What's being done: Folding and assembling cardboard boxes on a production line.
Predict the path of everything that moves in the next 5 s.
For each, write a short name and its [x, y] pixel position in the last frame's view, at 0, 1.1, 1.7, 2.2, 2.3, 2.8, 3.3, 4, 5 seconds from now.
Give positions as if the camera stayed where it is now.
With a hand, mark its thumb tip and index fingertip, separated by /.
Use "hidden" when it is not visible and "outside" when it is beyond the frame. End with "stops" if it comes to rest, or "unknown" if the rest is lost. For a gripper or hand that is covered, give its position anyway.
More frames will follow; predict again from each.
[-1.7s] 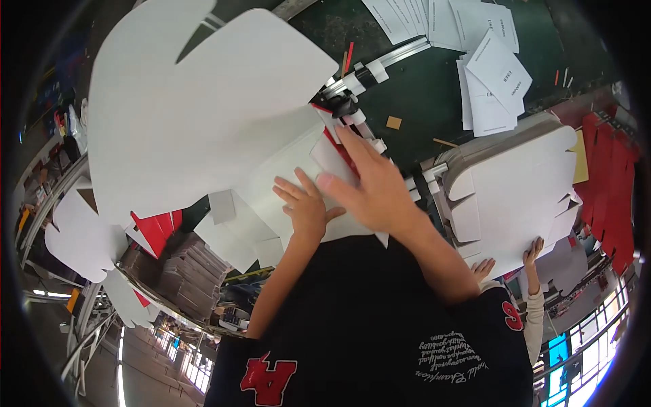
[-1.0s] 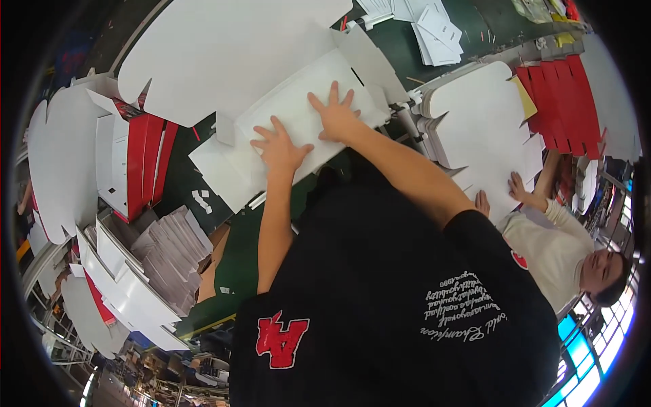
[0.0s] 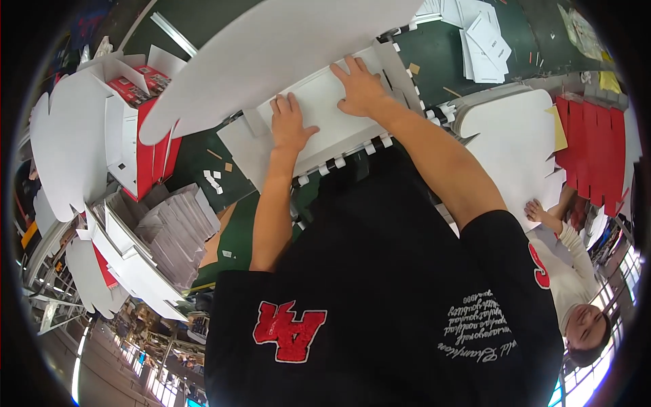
left hand: [318, 127]/[291, 93] [330, 155]/[323, 138] [329, 160]/[323, 143] [341, 157]/[328, 146] [337, 132]/[318, 116] [320, 120]/[294, 94] [309, 131]/[290, 121] [267, 159]/[281, 155] [309, 161]/[282, 148]
right hand: [348, 101]/[338, 66] [346, 139]/[347, 133] [346, 144]/[345, 141] [352, 150]/[351, 139] [338, 119]/[334, 101] [360, 101]/[343, 68] [364, 113]/[344, 69] [288, 147]/[291, 128] [271, 127]/[261, 97]

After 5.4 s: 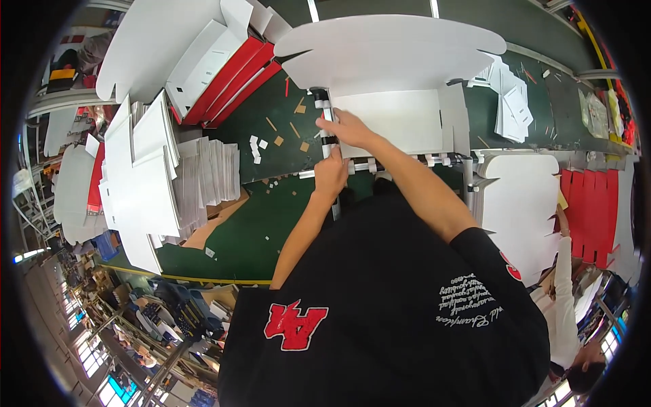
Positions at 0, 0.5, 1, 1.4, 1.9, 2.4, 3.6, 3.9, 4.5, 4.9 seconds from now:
white and red cardboard box blank: [384, 86] [386, 84] [388, 104] [395, 105] [390, 85] [392, 83] [397, 104] [386, 88] [403, 86] [410, 99]
left hand: [350, 160]/[340, 148] [353, 158]/[340, 151] [352, 158]/[339, 126] [346, 156]/[344, 127] [349, 128]/[331, 111] [354, 120]/[335, 111] [370, 140]/[338, 116] [354, 115]/[331, 115] [443, 40]/[445, 12] [438, 75]/[427, 68]
right hand: [322, 123]/[331, 106] [361, 20]/outside [381, 77]/[389, 75] [365, 77]/[372, 59] [362, 124]/[356, 114] [374, 5]/outside [367, 89]/[366, 94] outside [453, 125]/[459, 117] [447, 121]/[449, 118]

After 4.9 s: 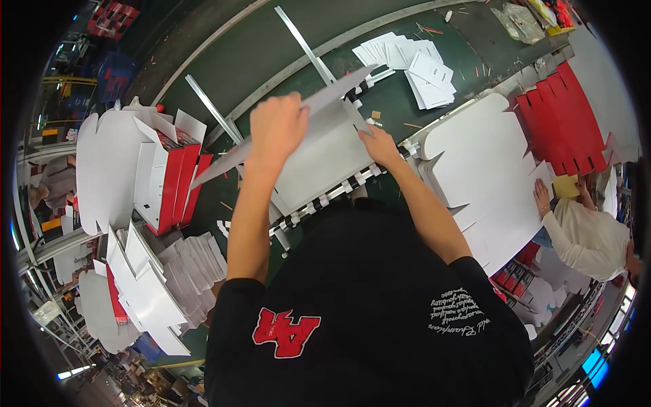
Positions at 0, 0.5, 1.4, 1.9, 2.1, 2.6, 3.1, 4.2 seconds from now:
white and red cardboard box blank: [310, 137] [290, 139] [300, 126] [298, 129] [292, 138] [292, 132] [286, 147] [317, 117]
left hand: [307, 109]/[296, 110] [342, 147]/[348, 137] [299, 95]/[298, 99] [328, 104]/[325, 113] [320, 115]/[320, 118] [343, 114]/[346, 122] [342, 106]/[346, 110] [252, 89]/[244, 79]
right hand: [363, 131]/[367, 126] [363, 140]/[371, 131] [367, 181]/[384, 170] [362, 155]/[371, 166] [353, 152]/[366, 163] [342, 142]/[353, 122] [339, 143]/[353, 119] [369, 173]/[377, 160]

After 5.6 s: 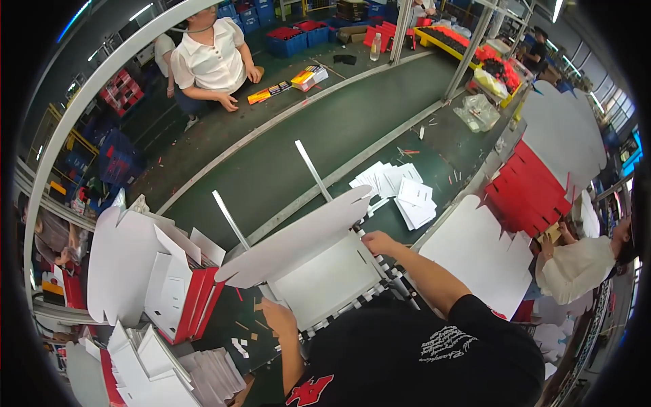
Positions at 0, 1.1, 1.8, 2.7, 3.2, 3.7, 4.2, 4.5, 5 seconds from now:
white and red cardboard box blank: [310, 256] [304, 222] [421, 244] [413, 239] [415, 237] [418, 236] [442, 245] [378, 230] [409, 200]
left hand: [280, 304]/[267, 297] [243, 290]/[240, 282] [337, 259]/[335, 258] [391, 289]/[391, 267] [373, 246]/[361, 230] [338, 269]/[325, 270] [366, 276]/[370, 263] [292, 292]/[284, 274] [330, 274]/[325, 262]
right hand: [365, 240]/[365, 240] [412, 210]/[411, 206] [492, 245]/[504, 235] [451, 285]/[469, 280] [462, 243]/[473, 237] [485, 277]/[495, 278] [532, 259]/[531, 254] [501, 217]/[501, 209] [571, 225]/[567, 216]

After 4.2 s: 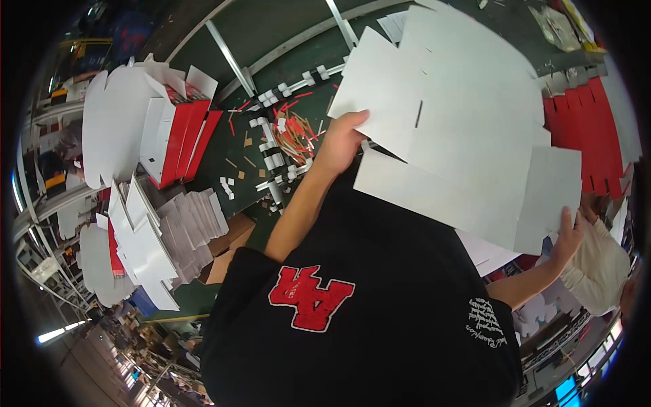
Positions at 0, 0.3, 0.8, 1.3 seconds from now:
white and red cardboard box blank: [473, 112] [385, 52] [434, 23] [297, 50]
left hand: [360, 110]/[372, 98] [266, 118]/[265, 97] [312, 98]/[316, 87] [234, 140]/[232, 135]
right hand: [568, 207]/[568, 200] [557, 119]/[559, 113] [630, 203]/[629, 188] [440, 78]/[441, 74]

